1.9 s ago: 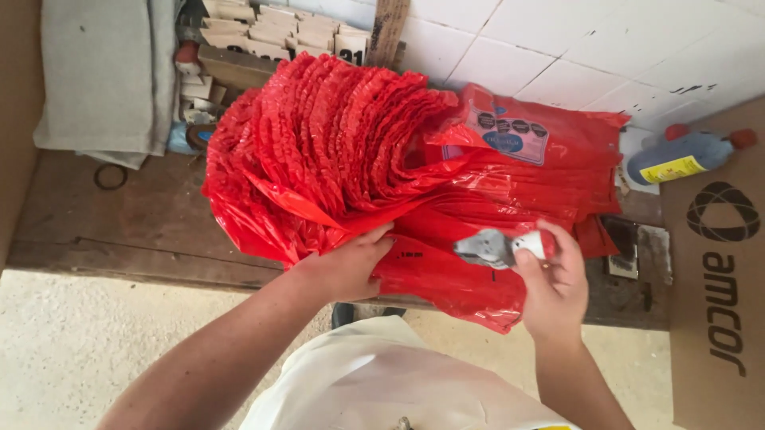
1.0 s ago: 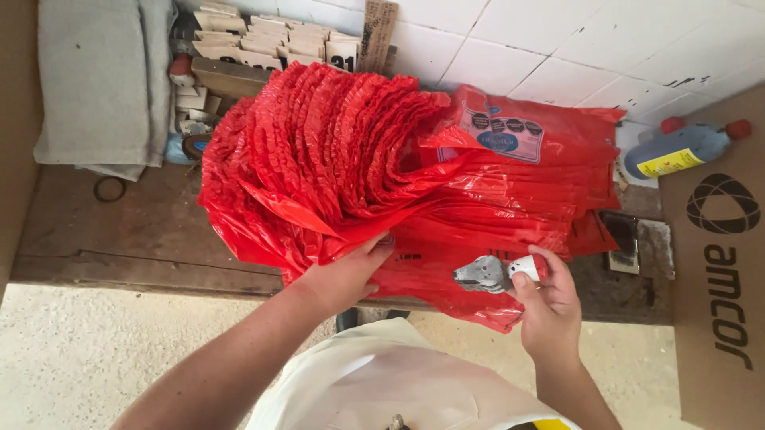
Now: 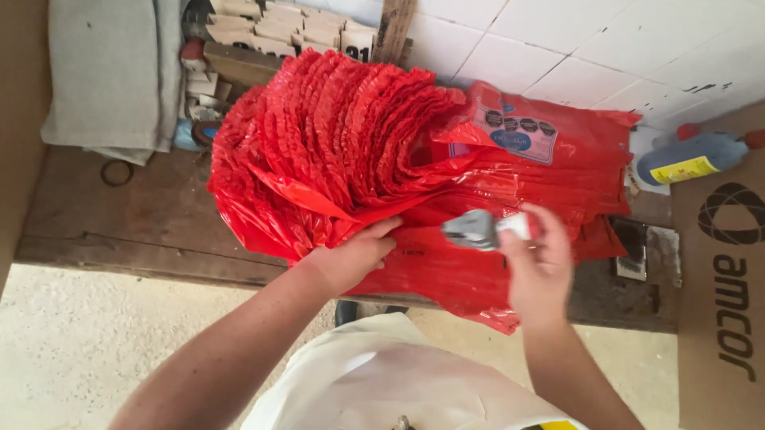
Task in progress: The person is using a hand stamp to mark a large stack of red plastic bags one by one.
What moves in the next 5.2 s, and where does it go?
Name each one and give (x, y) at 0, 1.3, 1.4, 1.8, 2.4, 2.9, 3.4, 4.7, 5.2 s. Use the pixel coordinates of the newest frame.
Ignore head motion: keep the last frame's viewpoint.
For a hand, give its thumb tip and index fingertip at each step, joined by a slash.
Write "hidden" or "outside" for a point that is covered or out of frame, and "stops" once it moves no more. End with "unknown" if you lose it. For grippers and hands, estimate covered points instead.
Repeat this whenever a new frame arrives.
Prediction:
metal hand stamp with red and white handle: (488, 229) (474, 241) (492, 247) (492, 271) (443, 238) (494, 270) (424, 259) (419, 258) (481, 242)
left hand: (386, 261)/(398, 244) (387, 235)/(399, 203) (388, 238)/(403, 204) (347, 221)/(371, 210) (388, 248)/(392, 241) (391, 241)/(403, 214) (397, 229)/(408, 229) (387, 234)/(401, 224) (396, 232)/(404, 209)
right hand: (499, 236)/(524, 208) (482, 249)/(503, 218) (505, 254)/(527, 223) (504, 277)/(518, 248) (450, 242)/(466, 210) (509, 275)/(529, 242) (420, 271)/(436, 243) (416, 273)/(431, 246) (492, 251)/(511, 215)

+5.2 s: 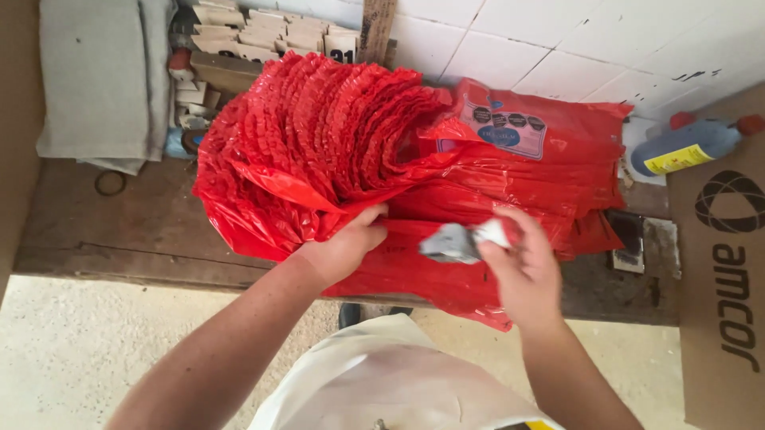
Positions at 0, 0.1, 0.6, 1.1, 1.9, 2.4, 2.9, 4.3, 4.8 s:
metal hand stamp with red and white handle: (469, 240) (496, 260) (541, 294) (680, 231) (610, 223) (406, 247) (469, 266) (431, 225) (463, 223)
stack of red plastic bags: (406, 182) (405, 183) (398, 184) (389, 182) (402, 186) stops
left hand: (386, 233)/(394, 211) (373, 240)/(382, 221) (372, 224)/(386, 204) (383, 241)/(389, 212) (377, 235)/(391, 228) (378, 227)/(386, 224) (381, 250)/(389, 248) (384, 219)/(388, 209) (396, 291)/(413, 279)
right hand: (480, 249)/(497, 212) (513, 265)/(529, 235) (563, 300)/(582, 275) (691, 238)/(717, 219) (621, 231)/(655, 207) (404, 253)/(415, 224) (494, 249)/(483, 228) (440, 229)/(453, 199) (490, 213)/(480, 194)

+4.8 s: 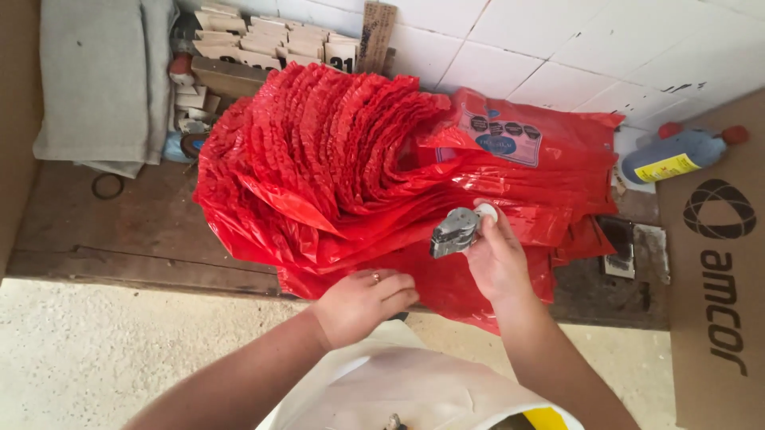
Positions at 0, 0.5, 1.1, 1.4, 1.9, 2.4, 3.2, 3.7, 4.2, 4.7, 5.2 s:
metal hand stamp with red and white handle: (461, 229) (464, 236) (469, 238) (487, 242) (422, 258) (418, 254) (418, 263) (419, 265) (429, 268) (697, 251) (666, 231)
left hand: (394, 296)/(411, 285) (362, 252)/(369, 256) (391, 254)/(380, 253) (393, 230)/(390, 218) (409, 255)/(408, 251) (409, 251)/(404, 247) (408, 255)/(409, 249) (407, 257)/(412, 251) (412, 274)/(408, 252) (383, 258)/(391, 221) (375, 251)/(394, 219)
right hand: (488, 220)/(478, 202) (490, 226)/(480, 208) (498, 228)/(486, 212) (517, 242)/(516, 227) (427, 284)/(429, 262) (428, 271)/(426, 237) (422, 273)/(426, 258) (429, 278)/(429, 258) (432, 290)/(438, 267) (689, 255)/(725, 245) (671, 237)/(683, 216)

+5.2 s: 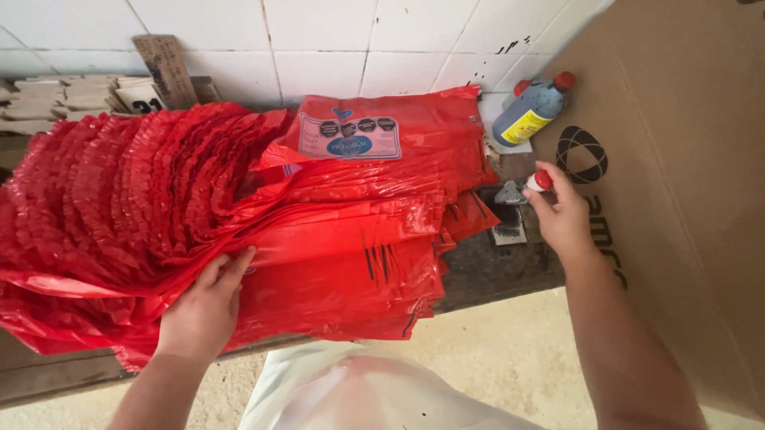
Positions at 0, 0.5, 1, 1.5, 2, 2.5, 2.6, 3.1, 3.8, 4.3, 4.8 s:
metal hand stamp with red and white handle: (524, 188) (517, 187) (500, 172) (245, 285) (302, 252) (239, 293) (245, 275) (303, 297) (243, 292) (298, 262) (249, 280)
stack of red plastic bags: (249, 222) (245, 227) (262, 224) (269, 208) (246, 218) (197, 221) (189, 221) (212, 217) (217, 221) (228, 219) (207, 220)
left hand: (235, 290)/(246, 250) (233, 284)/(249, 256) (227, 268)/(245, 236) (238, 301)/(247, 266) (222, 306)/(242, 280) (208, 279)/(220, 274) (219, 276)/(226, 272) (228, 270)/(251, 241) (227, 263)/(239, 250) (256, 291)/(262, 268) (246, 283)/(252, 266)
right hand: (528, 192)/(535, 168) (520, 191)/(532, 165) (504, 175)/(523, 147) (250, 295)/(241, 262) (310, 256)/(319, 211) (243, 302)/(246, 272) (245, 289)/(248, 257) (309, 304)/(322, 266) (249, 301)/(256, 270) (304, 267)/(324, 227) (252, 287)/(255, 254)

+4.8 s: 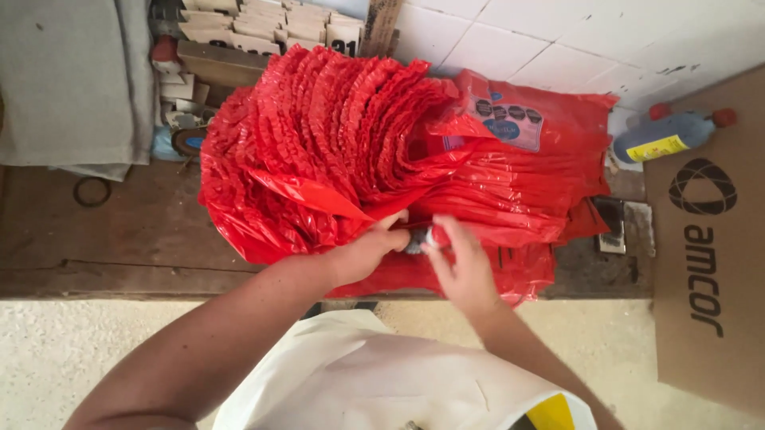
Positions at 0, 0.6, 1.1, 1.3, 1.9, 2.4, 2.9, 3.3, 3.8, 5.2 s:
metal hand stamp with red and white handle: (424, 238) (472, 256) (446, 226) (516, 236) (435, 245) (579, 207) (655, 203) (646, 201) (597, 221) (492, 265)
stack of red plastic bags: (403, 176) (404, 175) (408, 180) (409, 179) (413, 178) (412, 181) (391, 174) (423, 180) (420, 179) (414, 177)
left hand: (412, 239)/(413, 225) (403, 220)/(407, 212) (389, 279)/(404, 239) (393, 266)/(400, 247) (415, 223)/(409, 218) (390, 230)/(407, 214) (350, 253)/(361, 241) (403, 229)/(407, 207) (404, 217)/(416, 204) (412, 212)/(406, 221)
right hand: (424, 245)/(436, 215) (482, 264)/(503, 234) (453, 229)/(466, 195) (528, 243)/(550, 213) (438, 256)/(453, 228) (590, 216)/(616, 186) (667, 208)/(683, 187) (653, 204)/(668, 183) (614, 227)/(636, 199) (508, 272)/(522, 240)

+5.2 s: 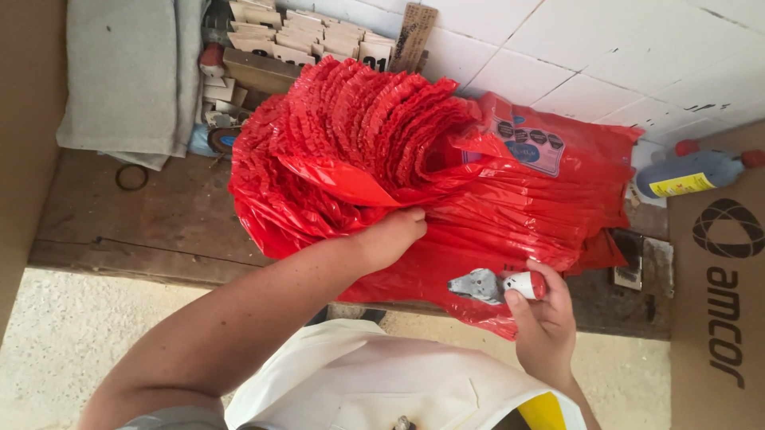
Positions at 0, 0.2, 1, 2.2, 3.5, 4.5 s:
metal hand stamp with red and white handle: (496, 285) (471, 281) (506, 250) (548, 241) (663, 239) (497, 240)
stack of red plastic bags: (428, 191) (429, 190) (429, 188) (430, 191) (443, 196) (427, 188)
left hand: (423, 225)/(415, 233) (410, 224)/(419, 223) (407, 226)/(411, 229) (408, 214)/(404, 223) (420, 220)/(422, 227) (402, 234)/(418, 213)
right hand: (512, 295)/(529, 264) (480, 291)/(497, 261) (518, 257)/(545, 228) (560, 250)/(594, 223) (675, 241)/(698, 225) (506, 248)/(532, 216)

